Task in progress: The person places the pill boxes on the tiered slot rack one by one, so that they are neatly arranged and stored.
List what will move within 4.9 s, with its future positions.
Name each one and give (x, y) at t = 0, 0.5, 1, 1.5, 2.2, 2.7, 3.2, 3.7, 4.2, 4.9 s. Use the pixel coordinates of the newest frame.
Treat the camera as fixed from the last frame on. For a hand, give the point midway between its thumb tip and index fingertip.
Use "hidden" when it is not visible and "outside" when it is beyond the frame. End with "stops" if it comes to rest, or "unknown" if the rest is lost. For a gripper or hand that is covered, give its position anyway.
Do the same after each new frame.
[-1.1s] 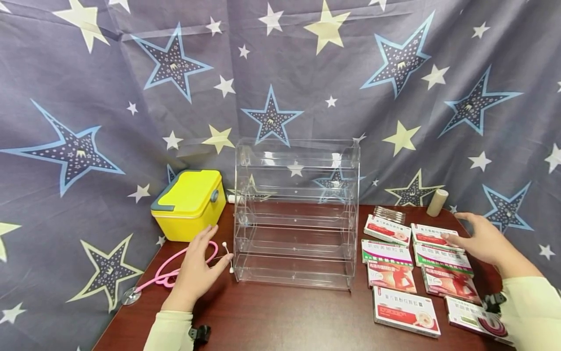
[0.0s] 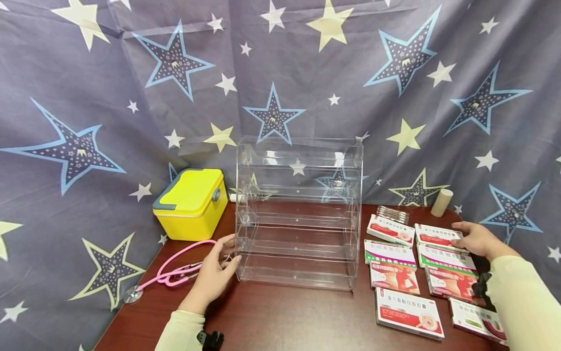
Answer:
white and red pill box: (442, 237) (442, 235) (445, 236) (450, 195) (367, 119) (308, 135) (282, 146) (268, 149) stops
right hand: (446, 233) (446, 234) (455, 233) (462, 200) (388, 120) (325, 129) (295, 139) (282, 140) stops

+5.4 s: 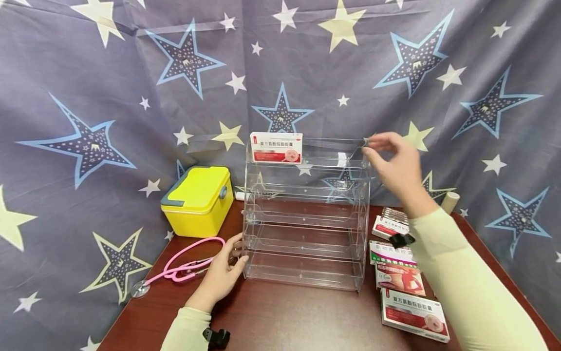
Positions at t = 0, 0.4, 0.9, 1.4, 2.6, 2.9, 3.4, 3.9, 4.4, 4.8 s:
white and red pill box: (389, 229) (389, 229) (397, 233) (397, 233) (400, 229) (409, 202) (406, 121) (356, 116) (343, 136) (341, 145)
right hand: (360, 147) (403, 204) (406, 233) (407, 236) (413, 225) (425, 202) (429, 132) (379, 119) (362, 132) (360, 137)

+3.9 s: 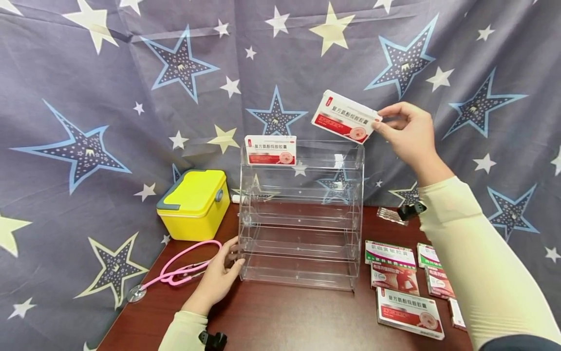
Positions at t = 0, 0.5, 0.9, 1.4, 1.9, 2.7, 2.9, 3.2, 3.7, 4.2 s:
white and red pill box: (346, 117) (335, 137) (333, 147) stops
white, magenta and green pill box: (429, 256) (429, 256) (429, 256) (429, 256) (429, 256) (429, 256) (429, 256) (429, 256) (454, 262) (453, 260)
right hand: (369, 120) (354, 133) (352, 138) (351, 140) (352, 139) (436, 219) (442, 233) (444, 243) (451, 252) (452, 258)

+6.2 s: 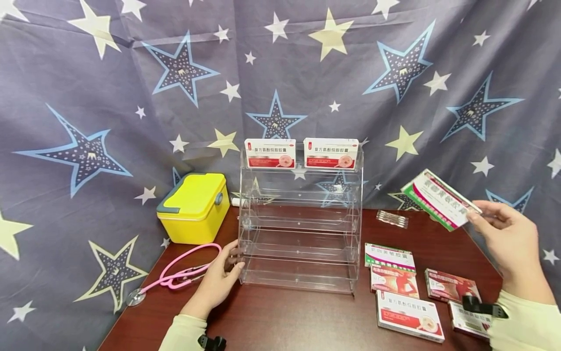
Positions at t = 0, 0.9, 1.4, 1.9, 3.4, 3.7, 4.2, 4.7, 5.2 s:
white, magenta and green pill box: (441, 200) (306, 172) (282, 180) (272, 182) stops
right hand: (461, 208) (324, 167) (297, 174) (287, 176) (366, 193) (396, 210) (397, 235) (397, 251) (399, 257)

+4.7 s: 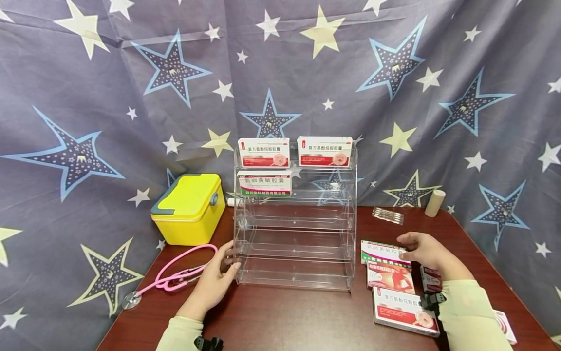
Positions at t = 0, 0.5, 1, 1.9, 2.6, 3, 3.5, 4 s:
white, magenta and green pill box: (386, 254) (385, 255) (387, 252) (393, 240) (411, 173) (371, 143) (331, 162) (324, 178)
right hand: (392, 248) (394, 254) (394, 253) (402, 240) (425, 184) (392, 152) (349, 158) (339, 170)

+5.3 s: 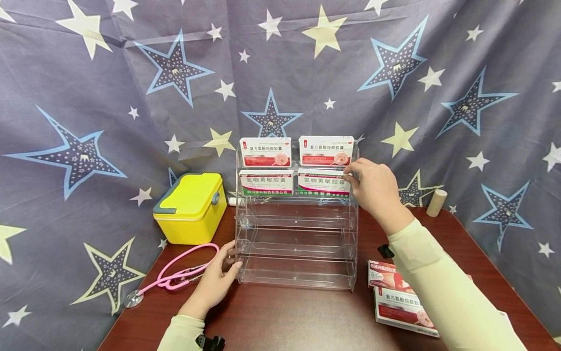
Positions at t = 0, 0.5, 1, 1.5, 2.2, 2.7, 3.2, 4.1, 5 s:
red and pink pill box: (440, 279) (440, 279) (440, 279) (452, 284) (452, 282) (454, 278) (454, 273) (393, 205) (289, 205)
right hand: (340, 175) (370, 188) (443, 250) (457, 272) (456, 277) (460, 271) (464, 265) (409, 208) (300, 202)

